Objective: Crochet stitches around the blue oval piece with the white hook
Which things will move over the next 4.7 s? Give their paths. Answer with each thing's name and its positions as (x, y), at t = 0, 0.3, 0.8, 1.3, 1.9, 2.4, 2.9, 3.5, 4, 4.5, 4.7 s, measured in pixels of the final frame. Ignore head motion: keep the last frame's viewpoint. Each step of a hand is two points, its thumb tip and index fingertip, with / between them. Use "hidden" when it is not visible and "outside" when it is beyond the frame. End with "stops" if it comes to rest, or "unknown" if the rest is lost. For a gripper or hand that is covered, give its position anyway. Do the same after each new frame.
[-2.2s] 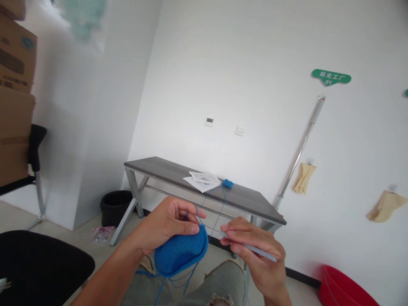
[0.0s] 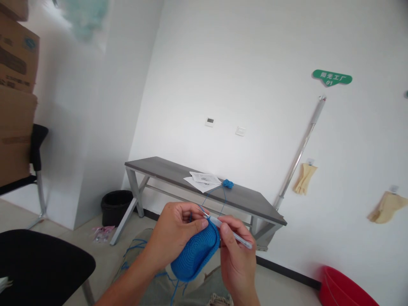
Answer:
blue oval crochet piece: (196, 252) (198, 251) (201, 253) (198, 252) (203, 243) (199, 246) (194, 252) (194, 257) (190, 259) stops
white crochet hook: (227, 230) (226, 231) (224, 219) (228, 223) (233, 225) (232, 229) (238, 232) (238, 233) (244, 237) stops
left hand: (215, 224)/(209, 221) (217, 221)/(211, 213) (208, 233)/(207, 213) (209, 218)/(208, 208) (209, 217)/(208, 210) (215, 214)/(206, 197) (211, 216)/(207, 199) (212, 222)/(208, 204) (208, 221)/(206, 203) stops
right hand: (221, 224)/(219, 221) (213, 225)/(217, 218) (218, 215)/(219, 210) (220, 223)/(224, 214) (222, 222)/(230, 216) (221, 226)/(229, 219) (223, 229)/(226, 221) (222, 228)/(224, 223) (229, 235)/(229, 232) (233, 234)/(233, 230) (235, 234)/(235, 229)

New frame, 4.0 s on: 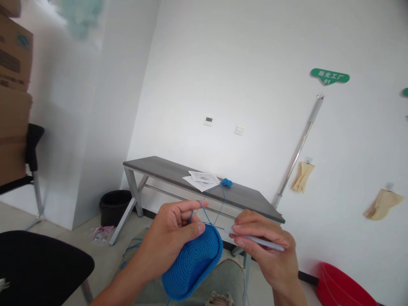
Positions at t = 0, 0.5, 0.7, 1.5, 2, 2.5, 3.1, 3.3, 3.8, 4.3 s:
blue oval crochet piece: (193, 262) (194, 262) (195, 264) (195, 260) (201, 250) (202, 259) (205, 261) (204, 262) (204, 259) (204, 242)
white crochet hook: (249, 238) (248, 236) (249, 236) (253, 242) (254, 242) (244, 239) (245, 236) (249, 239) (257, 247) (251, 252)
left hand: (211, 222)/(208, 203) (211, 220)/(208, 203) (212, 221)/(208, 204) (208, 217)/(204, 201) (207, 218)/(208, 198) (209, 213)/(207, 196) (211, 213)/(208, 195) (210, 216)/(208, 198) (208, 216)/(207, 199) (207, 214)/(209, 198)
right hand: (232, 236)/(233, 233) (236, 235)/(236, 231) (238, 235)/(238, 229) (236, 235)/(238, 235) (238, 235)/(240, 232) (240, 235)/(240, 228) (242, 233)/(242, 227) (243, 238)/(242, 230) (241, 239)/(240, 235) (233, 242)/(231, 237)

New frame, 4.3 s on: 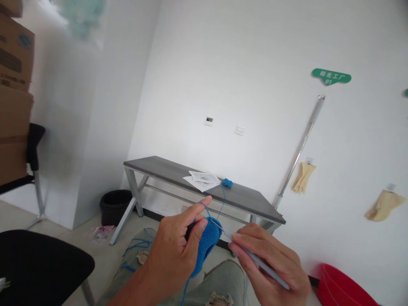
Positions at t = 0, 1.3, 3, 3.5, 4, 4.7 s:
blue oval crochet piece: (204, 245) (200, 200) (196, 196) (196, 197) (197, 196) (205, 194)
white crochet hook: (252, 256) (215, 201) (209, 195) (209, 196) (211, 194) (220, 193)
left hand: (207, 216)/(209, 199) (205, 190)/(207, 189) (200, 188)/(202, 188) (200, 188)/(202, 188) (200, 187)/(202, 187) (208, 184)/(210, 184)
right hand: (234, 245)/(231, 241) (211, 200)/(213, 195) (169, 263)/(170, 258) unknown

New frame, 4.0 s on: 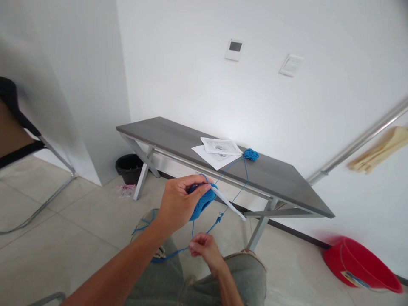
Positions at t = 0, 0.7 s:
blue oval crochet piece: (203, 202) (216, 214)
white crochet hook: (228, 202) (250, 213)
left hand: (209, 184)/(213, 185) (225, 191)/(228, 191)
right hand: (200, 231)/(203, 224) (246, 215)/(249, 204)

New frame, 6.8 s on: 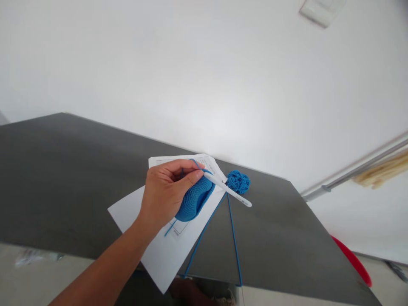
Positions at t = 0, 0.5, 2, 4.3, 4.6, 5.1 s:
blue oval crochet piece: (194, 197) (197, 159) (196, 175) (201, 184) (210, 174) (202, 181)
white crochet hook: (224, 187) (227, 146) (218, 170) (255, 161) (244, 154) (230, 169)
left hand: (206, 170)/(203, 167) (210, 134)/(204, 129) (206, 163)/(207, 159) (224, 149)/(221, 139) (225, 151)/(222, 142) (214, 161)/(210, 144)

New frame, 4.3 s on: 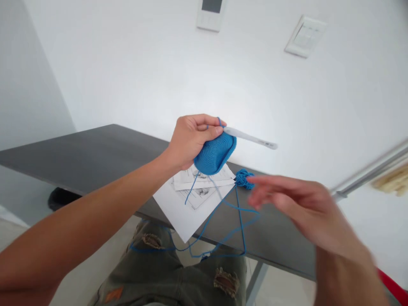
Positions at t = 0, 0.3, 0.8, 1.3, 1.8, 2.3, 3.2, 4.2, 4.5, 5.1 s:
blue oval crochet piece: (215, 152) (220, 157) (215, 166) (210, 173) (210, 172) (206, 169) (204, 169) (208, 158) (209, 171) (210, 158)
white crochet hook: (245, 137) (244, 142) (236, 158) (227, 162) (231, 164) (226, 167) (219, 169) (228, 165) (225, 176) (229, 155)
left hand: (228, 130)/(226, 126) (231, 140)/(229, 136) (224, 151)/(221, 142) (218, 158)/(215, 151) (219, 159)/(215, 152) (217, 153)/(211, 149) (215, 157)/(212, 151) (222, 145)/(220, 135) (224, 160)/(218, 150) (224, 144)/(218, 136)
right hand: (279, 210)/(268, 190) (236, 143)/(234, 137) (231, 153)/(227, 152) (227, 158)/(222, 159) (224, 165)/(222, 157) (220, 165)/(217, 155) (216, 169)/(213, 158) (222, 163)/(221, 148) (221, 172)/(219, 160) (227, 154)/(222, 145)

